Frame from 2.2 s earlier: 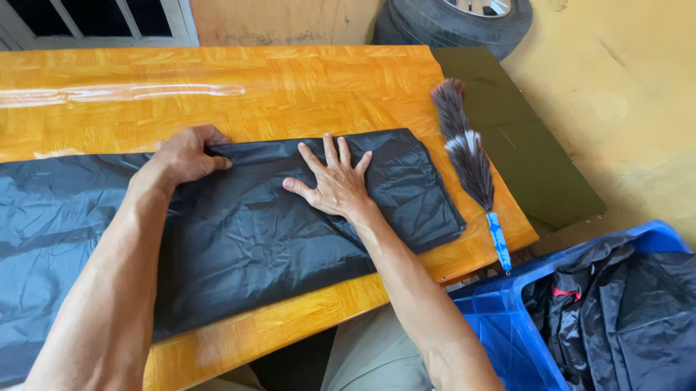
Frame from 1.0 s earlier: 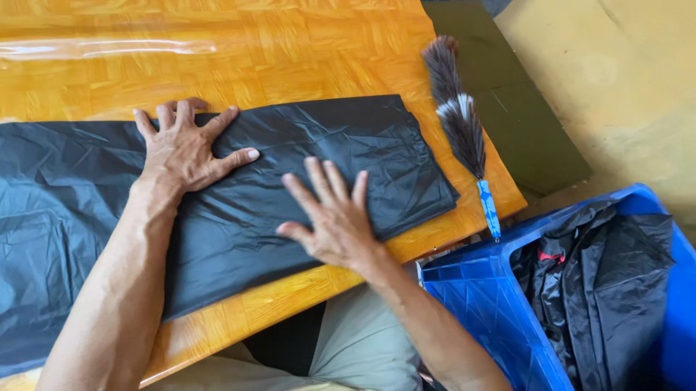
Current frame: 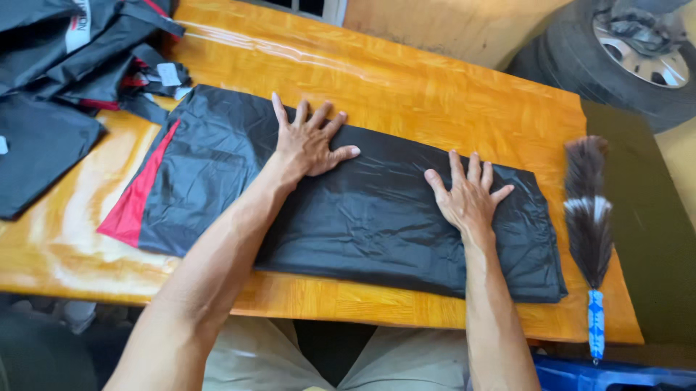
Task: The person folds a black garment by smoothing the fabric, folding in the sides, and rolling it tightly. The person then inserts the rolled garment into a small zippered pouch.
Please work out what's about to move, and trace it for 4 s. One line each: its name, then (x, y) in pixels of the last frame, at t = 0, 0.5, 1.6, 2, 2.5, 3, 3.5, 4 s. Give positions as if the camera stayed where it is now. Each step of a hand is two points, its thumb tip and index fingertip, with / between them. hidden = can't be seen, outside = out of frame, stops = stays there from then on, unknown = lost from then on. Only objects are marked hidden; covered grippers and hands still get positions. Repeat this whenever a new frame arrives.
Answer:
black garment with red trim: (343, 206) (354, 206) (352, 206) (355, 211) (344, 205) (356, 200) (343, 208) (336, 204)
left hand: (360, 156)/(344, 122) (263, 105)/(250, 85) (170, 210)/(115, 192) (135, 220)/(120, 213) (118, 234)/(86, 203) (257, 215)/(235, 184) (301, 147)/(317, 119) (298, 154)/(307, 130)
right hand: (431, 179)/(454, 161) (431, 179)/(455, 160) (431, 180)/(456, 161) (431, 180)/(455, 161) (431, 180)/(455, 161) (433, 179)/(457, 160) (434, 178)/(459, 159) (457, 177)/(454, 151)

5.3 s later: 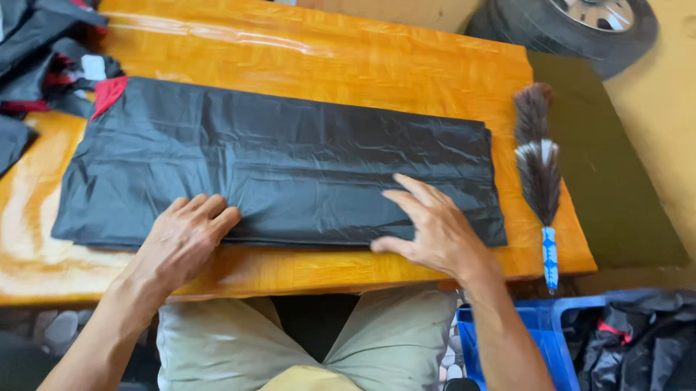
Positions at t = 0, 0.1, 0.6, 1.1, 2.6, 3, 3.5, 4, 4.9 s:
black garment with red trim: (288, 172) (288, 176) (283, 177) (303, 174) (275, 178) (282, 177) (292, 172) (285, 179) (298, 174)
left hand: (207, 240)/(225, 232) (219, 254)/(236, 217) (272, 184)/(259, 144) (269, 177)/(240, 137) (177, 153)/(148, 114) (188, 167)/(161, 135) (291, 167)/(283, 130) (297, 181)/(290, 147) (182, 167)/(147, 140)
right hand: (378, 255)/(389, 199) (352, 221)/(366, 186) (384, 172)/(402, 141) (397, 148)/(420, 125) (442, 169)/(453, 147) (439, 179)/(451, 157) (325, 166)/(331, 123) (356, 190)/(372, 156) (419, 183)/(447, 166)

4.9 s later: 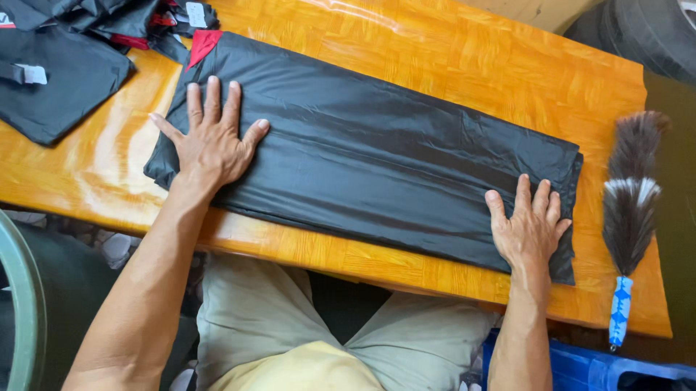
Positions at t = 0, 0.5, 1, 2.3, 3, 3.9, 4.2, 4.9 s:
black garment with red trim: (370, 157) (363, 157) (356, 155) (343, 157) (348, 157) (366, 166) (372, 163) (357, 155)
left hand: (264, 125)/(237, 92) (250, 119)/(238, 84) (370, 184)/(370, 177) (385, 196)/(383, 168) (385, 194)/(383, 167) (339, 163)/(327, 149) (230, 123)/(207, 117) (394, 195)/(395, 183)
right hand: (492, 197)/(525, 185) (494, 198)/(527, 182) (493, 196)/(525, 185) (525, 150)/(555, 150) (490, 223)/(525, 198) (442, 184)/(471, 158) stops

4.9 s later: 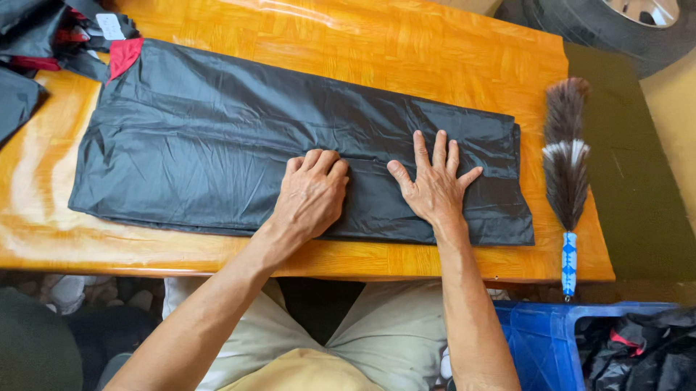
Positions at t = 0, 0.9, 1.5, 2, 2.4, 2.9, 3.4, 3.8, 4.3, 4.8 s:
black garment with red trim: (304, 154) (308, 154) (295, 164) (292, 189) (291, 188) (288, 190) (298, 191) (298, 192) (286, 188) (294, 195)
left hand: (346, 188)/(345, 176) (361, 214)/(351, 176) (362, 214)/(351, 177) (356, 235)/(349, 202) (355, 246)/(352, 201) (341, 234)/(326, 199) (275, 234)/(240, 187) (56, 202)/(54, 212) (338, 219)/(339, 171) (339, 237)/(338, 172)
right hand: (394, 168)/(418, 141) (347, 109)/(347, 94) (359, 165)/(360, 155) (343, 234)/(337, 205) (334, 239)/(326, 199) (335, 244)/(326, 207) (334, 249)/(321, 212) (334, 248)/(322, 215) (337, 250)/(324, 214) (383, 208)/(405, 165)

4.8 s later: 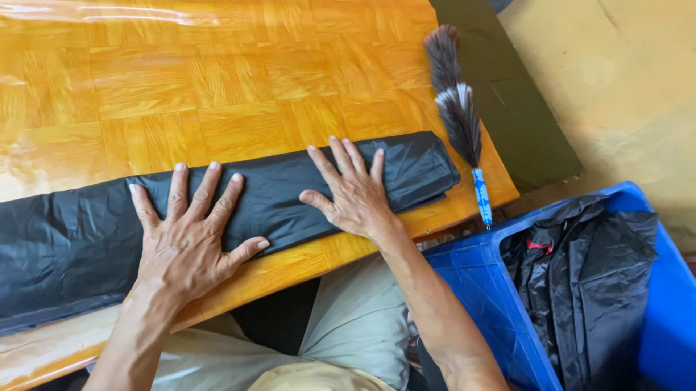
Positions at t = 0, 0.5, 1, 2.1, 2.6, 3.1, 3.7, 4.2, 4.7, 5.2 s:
black garment with red trim: (201, 223) (191, 219) (209, 218) (149, 221) (177, 215) (197, 212) (197, 212) (188, 214) (176, 220) (197, 215)
left hand: (265, 250)/(241, 183) (244, 231)/(207, 178) (113, 218)/(34, 183) (231, 196)/(207, 142) (273, 221)/(253, 157) (272, 217)/(248, 159) (222, 211)/(176, 161) (9, 214)/outside (318, 182)/(339, 151) (346, 206)/(357, 171)
right hand: (304, 203)/(312, 153) (363, 174)/(377, 142) (361, 172)/(377, 143) (337, 175)/(358, 139) (224, 193)/(233, 134) (349, 164)/(373, 134) (311, 170)/(327, 138) (309, 175)/(324, 141) (319, 174)/(337, 134) (425, 223)/(426, 215)

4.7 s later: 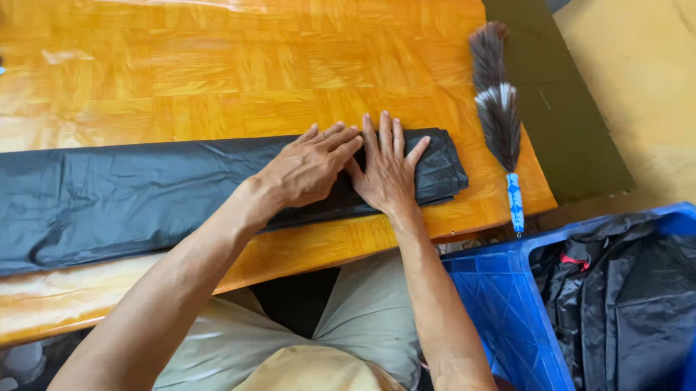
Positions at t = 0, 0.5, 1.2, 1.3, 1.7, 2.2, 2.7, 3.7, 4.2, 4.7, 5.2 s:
black garment with red trim: (207, 195) (226, 192) (214, 190) (213, 188) (213, 191) (196, 194) (178, 197) (170, 200) (169, 199) (181, 197) (183, 196)
left hand: (343, 172)/(367, 143) (369, 199)/(383, 165) (386, 188)/(383, 167) (387, 188)/(384, 160) (378, 171)/(382, 154) (387, 183)/(388, 156) (363, 146)/(364, 114) (323, 114)/(328, 88) (336, 180)/(341, 155) (339, 191)/(338, 154) (339, 187)/(348, 159)
right hand: (345, 165)/(367, 126) (448, 224)/(450, 216) (392, 166)/(428, 157) (393, 168)/(433, 161) (393, 178)/(422, 161) (402, 180)/(411, 164) (376, 220)/(350, 159) (331, 170)/(344, 138) (337, 178)/(356, 134) (401, 229)/(420, 194) (394, 216)/(395, 202)

